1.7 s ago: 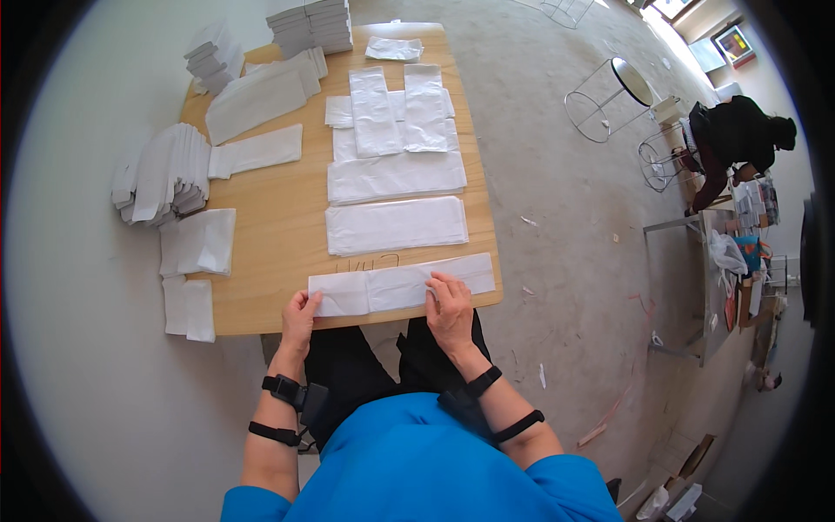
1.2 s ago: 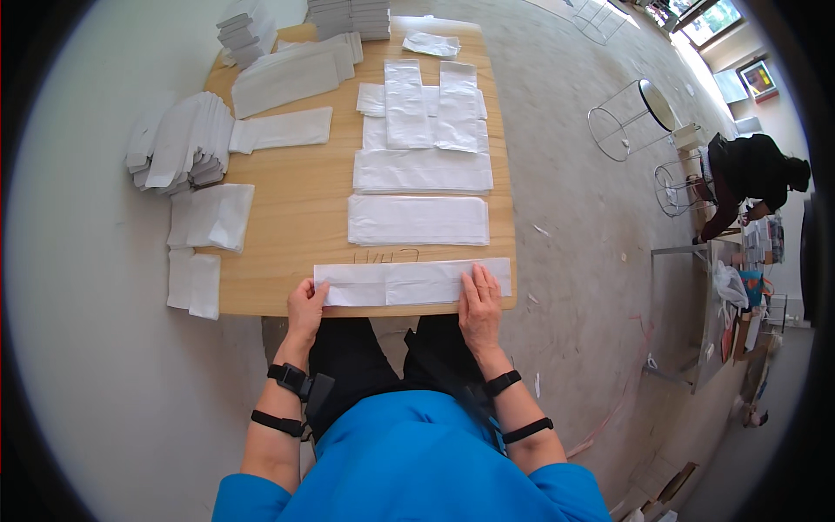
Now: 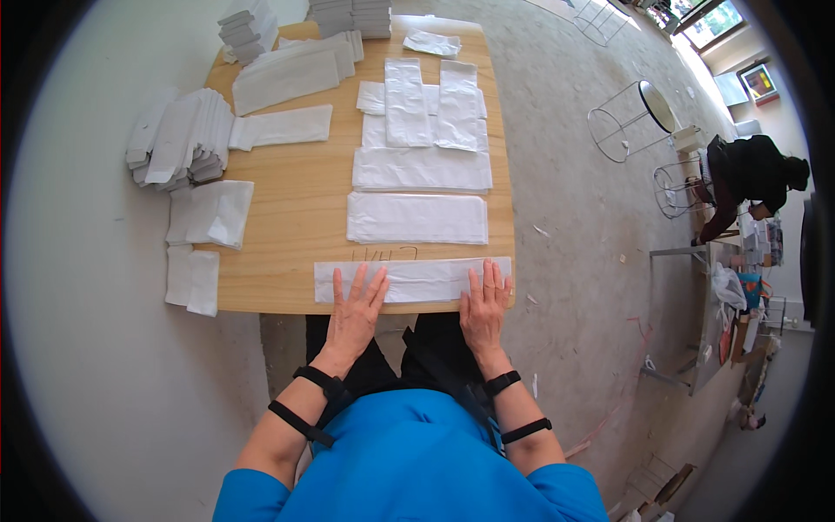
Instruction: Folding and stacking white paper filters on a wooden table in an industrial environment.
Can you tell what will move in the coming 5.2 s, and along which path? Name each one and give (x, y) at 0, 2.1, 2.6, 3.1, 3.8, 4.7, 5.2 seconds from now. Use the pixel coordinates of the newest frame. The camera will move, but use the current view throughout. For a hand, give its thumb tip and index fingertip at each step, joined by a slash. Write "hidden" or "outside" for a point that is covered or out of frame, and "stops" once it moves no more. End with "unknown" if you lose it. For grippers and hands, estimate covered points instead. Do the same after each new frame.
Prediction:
long creased white paper filter: (414, 281) (415, 280) (446, 278) stops
left hand: (369, 306)/(385, 279) (337, 285)/(326, 287) (420, 283)/(407, 280) (441, 287)/(431, 281) (398, 320)/(409, 288) (402, 331)/(396, 278) (406, 308)/(403, 253)
right hand: (468, 292)/(470, 274) (431, 305)/(426, 297) (455, 298)/(455, 292) (465, 301)/(465, 296) (460, 284)/(461, 283) (447, 282)/(446, 270) (461, 281)/(463, 257)

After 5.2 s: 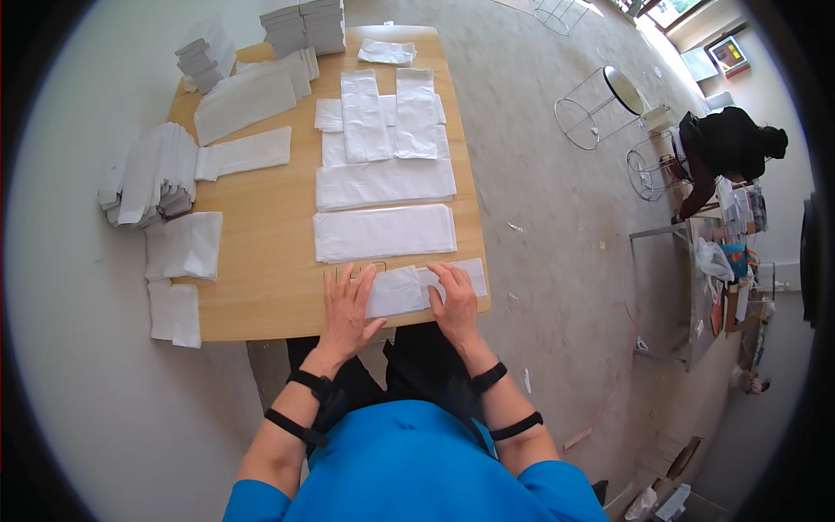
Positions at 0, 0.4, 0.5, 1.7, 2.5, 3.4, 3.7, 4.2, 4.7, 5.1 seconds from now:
flat white paper filter: (385, 231) (385, 231) (385, 231) (385, 231) (385, 231) (384, 234) (385, 236) (386, 235) (394, 226) (340, 257)
left hand: (382, 323)/(371, 269) (379, 326)/(379, 269) (379, 325)/(379, 270) (373, 319)/(380, 293) (360, 340)/(350, 295) (375, 324)/(376, 297) (358, 300)/(355, 282) (305, 235)/(306, 237) (340, 221)/(336, 224) (271, 269)/(279, 261)
right hand: (433, 291)/(431, 266) (419, 313)/(403, 271) (419, 314)/(404, 272) (436, 299)/(435, 283) (451, 302)/(452, 281) (357, 245)/(368, 233) (362, 242)/(370, 233) (364, 236)/(371, 235) (356, 247)/(360, 250) (421, 239)/(411, 231)

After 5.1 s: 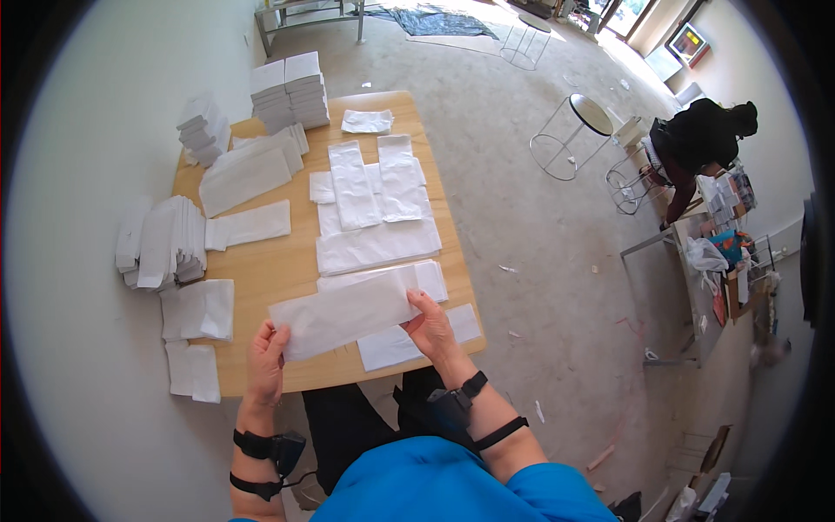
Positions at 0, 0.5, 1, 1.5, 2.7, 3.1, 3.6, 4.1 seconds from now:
long creased white paper filter: (417, 339) (417, 339) (417, 339) (417, 339) (417, 339) (417, 339) (417, 339) (436, 326)
flat white paper filter: (344, 313) (351, 360) (358, 345) stops
left hand: (285, 327)/(291, 319) (294, 370)/(296, 368) (303, 350)/(305, 352) (305, 351)/(305, 355) (408, 353)/(404, 345) (405, 351)/(400, 350) (405, 348)/(400, 349) (397, 346)/(393, 350)
right hand: (415, 291)/(405, 285) (410, 351)/(411, 354) (414, 331)/(419, 330) (414, 334)/(423, 331) (418, 347)/(424, 340) (414, 350)/(418, 339) (411, 350)/(413, 335) (413, 347)/(424, 328)

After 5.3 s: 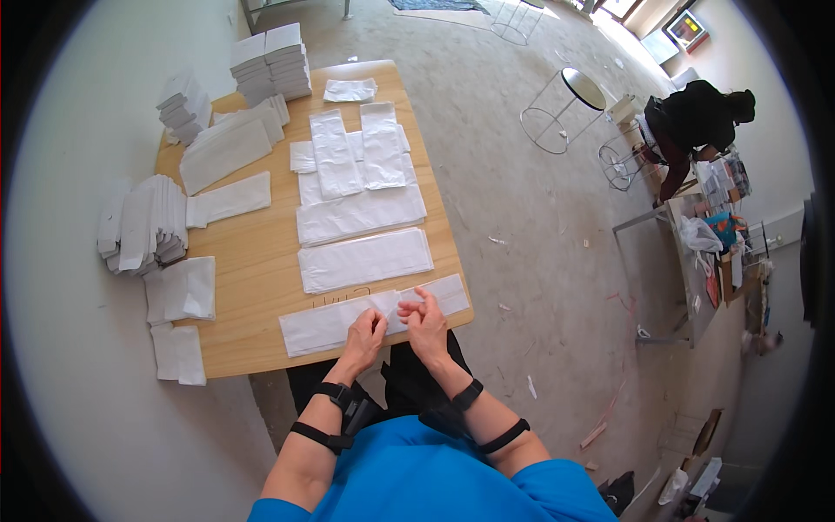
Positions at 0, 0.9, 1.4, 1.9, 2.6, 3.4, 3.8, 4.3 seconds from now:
long creased white paper filter: (417, 300) (390, 312) (398, 310) (380, 313) (372, 316) (372, 317) (373, 316) (387, 313)
flat white paper filter: (339, 322) (278, 341) stops
left hand: (384, 320)/(380, 324) (313, 336)/(310, 334) (393, 322)/(396, 308) (389, 317)/(383, 302) (356, 313)/(337, 300) (354, 315)/(341, 299) (351, 295)/(358, 296) (343, 326)/(342, 318)
right hand: (416, 310)/(419, 288) (411, 306)/(416, 290) (462, 300)/(469, 298) (416, 317)/(421, 303) (413, 304)/(418, 307) (410, 303)/(417, 306) (373, 330)/(379, 307) (440, 292)/(445, 280)

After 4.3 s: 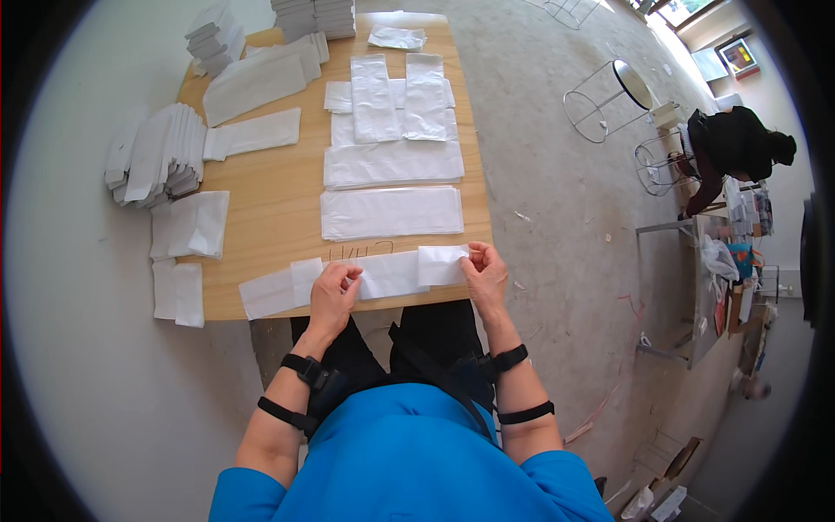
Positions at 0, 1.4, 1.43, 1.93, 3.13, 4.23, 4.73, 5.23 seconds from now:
long creased white paper filter: (404, 271) (387, 271) (387, 271) (391, 273) (389, 275) (377, 272) stops
flat white paper filter: (280, 290) (280, 290) (280, 290) (280, 290) (280, 290) (288, 285) (300, 280) (413, 274)
left hand: (356, 280)/(356, 271) (346, 263)/(348, 271) (350, 266)/(348, 271) (370, 250)/(358, 256) (377, 271)/(378, 276) (259, 298)/(257, 312) (319, 289)/(308, 297) (366, 309)/(341, 268)
right hand: (464, 258)/(470, 246) (416, 263)/(421, 254) (420, 264)/(425, 257) (444, 273)/(446, 272) (423, 264)/(419, 263) (443, 302)/(438, 303) (370, 311)/(374, 299) (456, 269)/(454, 267)

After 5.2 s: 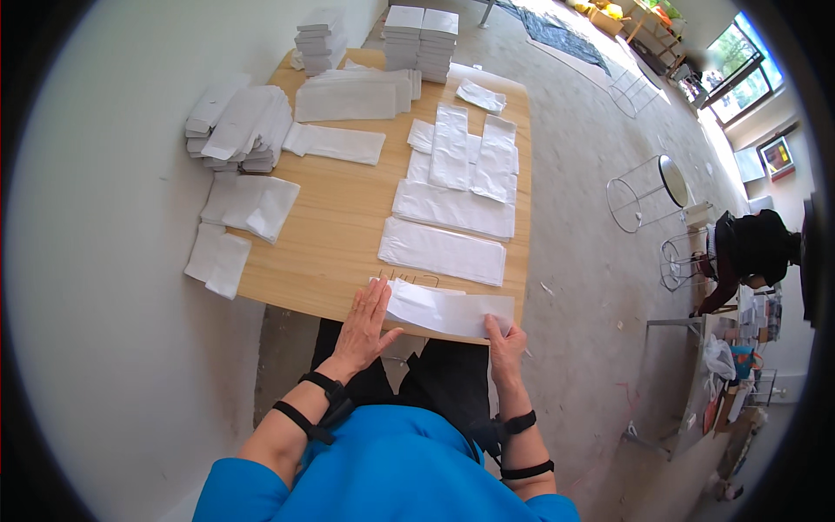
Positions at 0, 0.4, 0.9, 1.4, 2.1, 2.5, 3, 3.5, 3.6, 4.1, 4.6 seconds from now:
long creased white paper filter: (415, 292) (415, 292) (415, 292) (415, 292) (415, 292) (415, 292) (415, 292) (415, 292) (415, 292) (415, 292) (428, 304)
left hand: (399, 331)/(390, 287) (395, 338)/(389, 301) (398, 347)/(393, 309) (395, 345)/(385, 308) (392, 343)/(385, 307) (379, 325)/(363, 296) (390, 323)/(388, 305) (389, 336)/(390, 313) (384, 333)/(385, 309) (374, 297)/(357, 268) (394, 313)/(390, 269)
right hand: (489, 316)/(486, 315) (502, 312)/(498, 312) (492, 313)/(489, 311) (496, 314)/(494, 313) (434, 303)/(433, 292) (430, 300)/(428, 291) (480, 322)/(479, 318) (464, 339)/(466, 332) (467, 340)/(469, 333) (476, 315)/(478, 304) (478, 317)/(483, 302)

